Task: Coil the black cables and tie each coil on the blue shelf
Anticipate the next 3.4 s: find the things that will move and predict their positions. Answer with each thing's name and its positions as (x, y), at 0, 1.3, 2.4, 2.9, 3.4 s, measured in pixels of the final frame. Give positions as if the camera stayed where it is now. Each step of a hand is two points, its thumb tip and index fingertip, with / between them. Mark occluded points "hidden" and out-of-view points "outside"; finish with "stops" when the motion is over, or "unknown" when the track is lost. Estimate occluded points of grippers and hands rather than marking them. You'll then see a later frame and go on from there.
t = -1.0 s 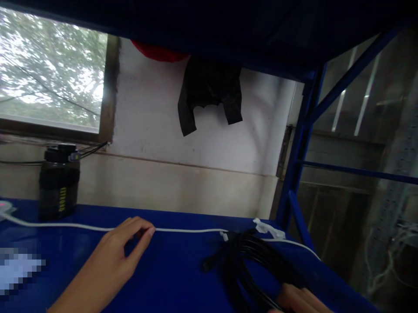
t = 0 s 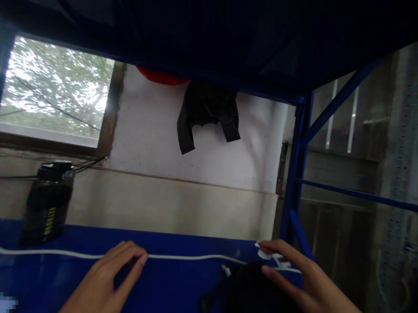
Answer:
coiled black cable: (251, 289) outside (290, 306) outside outside
left hand: (144, 261)/(146, 258) (139, 247)/(134, 249) stops
right hand: (266, 269)/(259, 250) (247, 273)/(247, 272) (261, 249)/(262, 259) (257, 255)/(257, 264) (253, 265)/(252, 263)

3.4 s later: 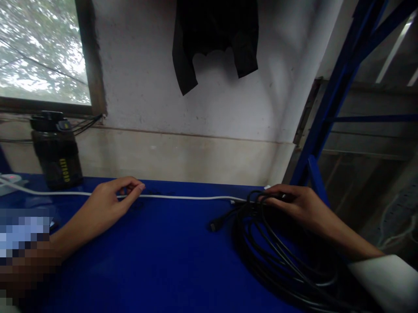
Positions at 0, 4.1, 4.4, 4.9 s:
coiled black cable: (294, 243) (160, 265) (165, 242) (180, 235)
right hand: (262, 198)/(261, 198) (170, 229)/(162, 226) (161, 222)/(150, 221) (176, 224)/(172, 220)

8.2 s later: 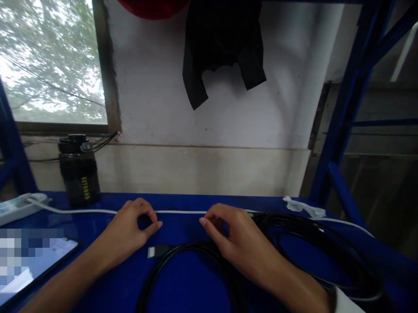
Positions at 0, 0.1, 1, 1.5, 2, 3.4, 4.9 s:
coiled black cable: (191, 283) (191, 283) (191, 283) (191, 283) (191, 283) (193, 308) (188, 289)
small black twist tie: (149, 219) (150, 219) (168, 202) (189, 220) (193, 218) (200, 213) (199, 215)
left hand: (161, 220)/(155, 224) (161, 221)/(156, 225) (174, 209)/(170, 209) (189, 223)/(190, 225) (189, 225)/(197, 222) (191, 242)/(194, 245) (188, 235)/(190, 237)
right hand: (204, 219)/(205, 229) (203, 220)/(206, 231) (201, 224)/(196, 222) (191, 229)/(182, 224) (192, 221)/(190, 216) (197, 219)/(196, 213) (201, 221)/(195, 215)

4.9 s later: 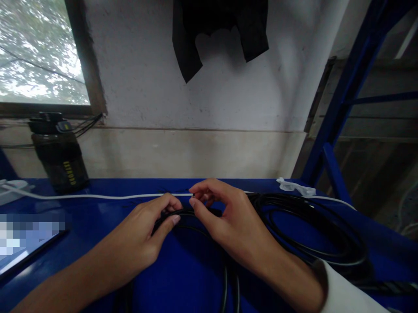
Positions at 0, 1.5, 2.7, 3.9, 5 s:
coiled black cable: (180, 265) (185, 272) (188, 275) (185, 278) (189, 280)
small black twist tie: (192, 195) (198, 180) (181, 215) (181, 212) (187, 212)
left hand: (181, 216)/(183, 217) (187, 222)/(192, 222) (187, 215)/(193, 210) stops
right hand: (194, 201)/(188, 195) (201, 189)/(197, 181) (183, 219)/(177, 215) (187, 219)/(177, 208) (187, 222)/(181, 208)

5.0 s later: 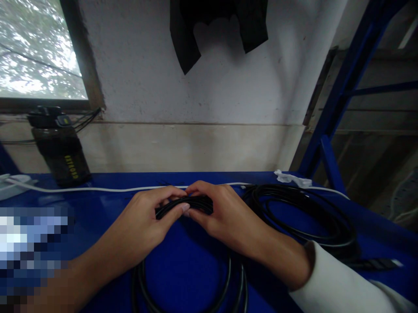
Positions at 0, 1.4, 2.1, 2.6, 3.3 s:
coiled black cable: (189, 259) (193, 263) (191, 264) (189, 272) (192, 269)
small black twist tie: (187, 201) (190, 207) (188, 209) (190, 209) (191, 206)
left hand: (188, 205)/(192, 199) (182, 220)/(183, 225) (182, 215)/(184, 219) (188, 214)/(187, 217) (188, 210)/(196, 217)
right hand: (187, 210)/(181, 198) (191, 215)/(194, 226) (188, 208)/(192, 225) (191, 207)/(203, 230) (192, 205)/(195, 225)

